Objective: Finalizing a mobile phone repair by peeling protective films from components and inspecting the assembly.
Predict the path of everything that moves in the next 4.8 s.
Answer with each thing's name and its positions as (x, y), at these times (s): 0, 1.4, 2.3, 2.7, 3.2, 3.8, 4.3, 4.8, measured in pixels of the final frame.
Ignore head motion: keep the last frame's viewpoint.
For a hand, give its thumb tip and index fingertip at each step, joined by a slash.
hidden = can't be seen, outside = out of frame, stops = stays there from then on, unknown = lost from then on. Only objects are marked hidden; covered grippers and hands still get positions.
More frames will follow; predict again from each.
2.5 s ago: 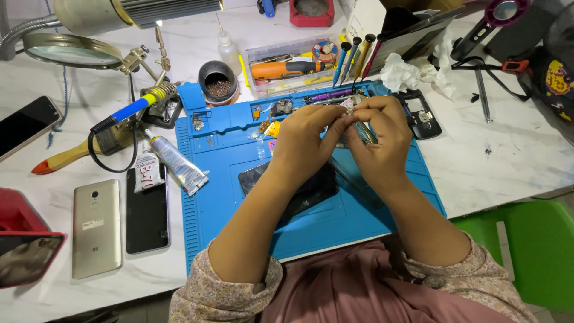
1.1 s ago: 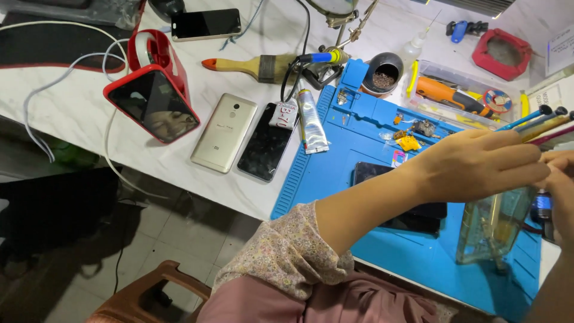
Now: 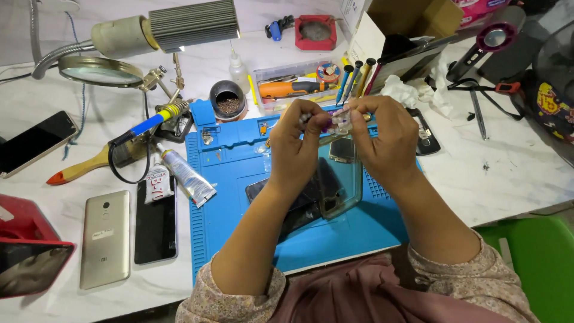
clear yellowed phone case: (340, 179) (347, 178) (353, 182) (345, 176) (346, 184) stops
purple and clear beaded phone strap: (332, 124) (339, 134) (348, 138) (346, 132) (354, 130) (351, 139) (349, 144) (338, 133)
left hand: (323, 113)/(325, 121) (321, 123)/(327, 134) (328, 128)/(337, 139) (305, 123)/(308, 147) (363, 142)/(343, 119) (339, 125)/(351, 127) (342, 136)/(347, 146) (358, 136)/(340, 120)
right hand: (354, 108)/(358, 113) (348, 120)/(353, 125) (357, 123)/(357, 130) (381, 117)/(380, 131) (384, 119)/(380, 129) (374, 123)/(371, 130) (362, 123)/(363, 131) (364, 116)/(364, 126)

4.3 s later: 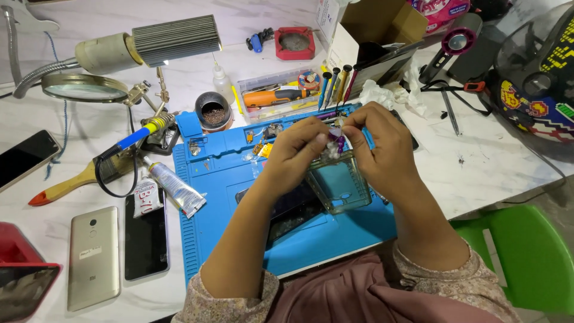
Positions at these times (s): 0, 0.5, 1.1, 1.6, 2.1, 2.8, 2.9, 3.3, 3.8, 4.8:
clear yellowed phone case: (339, 182) (336, 183) (342, 185) (342, 184) (336, 186) (345, 185) (344, 186) (372, 179) (354, 193) (255, 103)
purple and clear beaded phone strap: (335, 144) (323, 134) (337, 141) (336, 141) (328, 142) (344, 144) (344, 145) (313, 167) (336, 208) (251, 172)
left hand: (328, 136)/(333, 146) (342, 136)/(325, 122) (337, 130)/(339, 130) (328, 127)/(331, 133) (321, 125)/(323, 133) (347, 145)/(340, 134) (340, 135)/(338, 133) (301, 123)/(301, 141) (330, 156)/(361, 164) (245, 134)/(261, 120)
right hand: (345, 123)/(346, 130) (347, 117)/(347, 126) (347, 121)/(348, 129) (348, 128)/(346, 135) (344, 128)/(342, 134) (359, 140)/(354, 148) (353, 157)/(349, 160) (380, 163)/(378, 158) (350, 163)/(348, 162) (322, 212)/(300, 169)

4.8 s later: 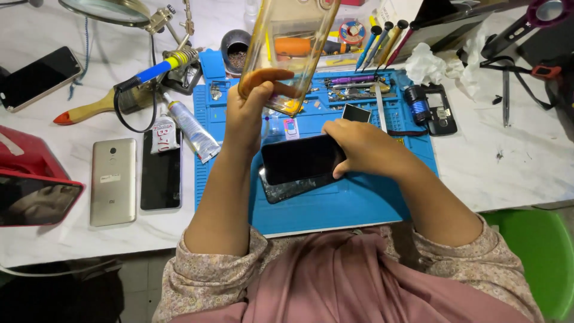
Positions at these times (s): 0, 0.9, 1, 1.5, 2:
clear yellowed phone case: (289, 49) (337, 52) (333, 58) (339, 64) (326, 52)
black smartphone: (303, 159) (380, 56) (362, 65) (363, 70) (329, 52)
purple and clear beaded phone strap: (272, 128) (309, 151) stops
left hand: (271, 85)/(291, 71) (340, 125)/(330, 76) (340, 123)/(333, 81) (337, 125)/(334, 89) (328, 110)/(314, 77)
right hand: (337, 180)/(323, 131) (426, 5)/(426, 4) (402, 22)/(405, 14) (430, 24)/(394, 7) (330, 99)/(337, 51)

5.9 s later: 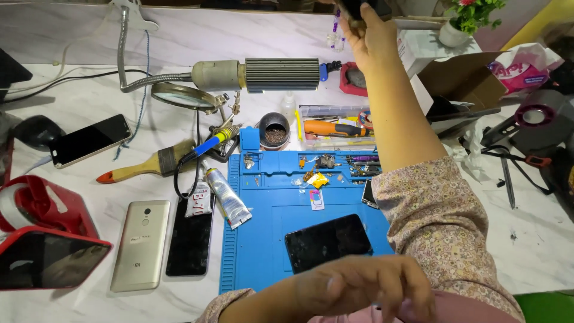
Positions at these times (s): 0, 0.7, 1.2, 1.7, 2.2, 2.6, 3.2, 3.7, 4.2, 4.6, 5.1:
left hand: (339, 277)/(386, 317) (394, 257)/(399, 220) (358, 217)/(347, 218) (339, 187)/(331, 210) (342, 190)/(368, 206) (340, 192)/(381, 206) (290, 175)/(324, 138) (299, 180)/(335, 143) (305, 208)/(346, 153) (282, 194)/(307, 145) (290, 185)/(321, 145)
right hand: (364, 5)/(367, 8) (305, 194)/(332, 164) (399, 206)/(408, 221) (357, 276)/(345, 278) (319, 270)/(300, 251) (327, 269)/(315, 267) (339, 238)/(329, 248) (331, 245)/(327, 244) (331, 256)/(337, 262) (336, 258)/(336, 254) (318, 266)/(327, 269)

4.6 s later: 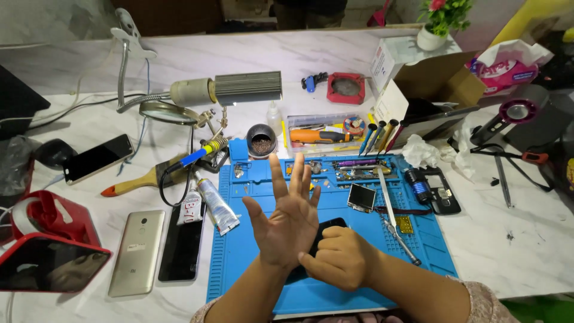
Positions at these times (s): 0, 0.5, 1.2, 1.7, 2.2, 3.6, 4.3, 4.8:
left hand: (245, 199)/(274, 153) (256, 191)/(290, 152) (340, 223)/(357, 237) (335, 265)/(335, 309) (335, 232)/(362, 235) (331, 215)/(354, 247) (330, 212)/(350, 240) (317, 201)/(341, 222)
right hand: (303, 260)/(303, 256) (288, 269)/(297, 272) (292, 295)/(276, 290) (304, 268)/(301, 267) outside/(354, 308) (262, 292)/(273, 271) (269, 293)/(284, 280) (274, 272)/(285, 267)

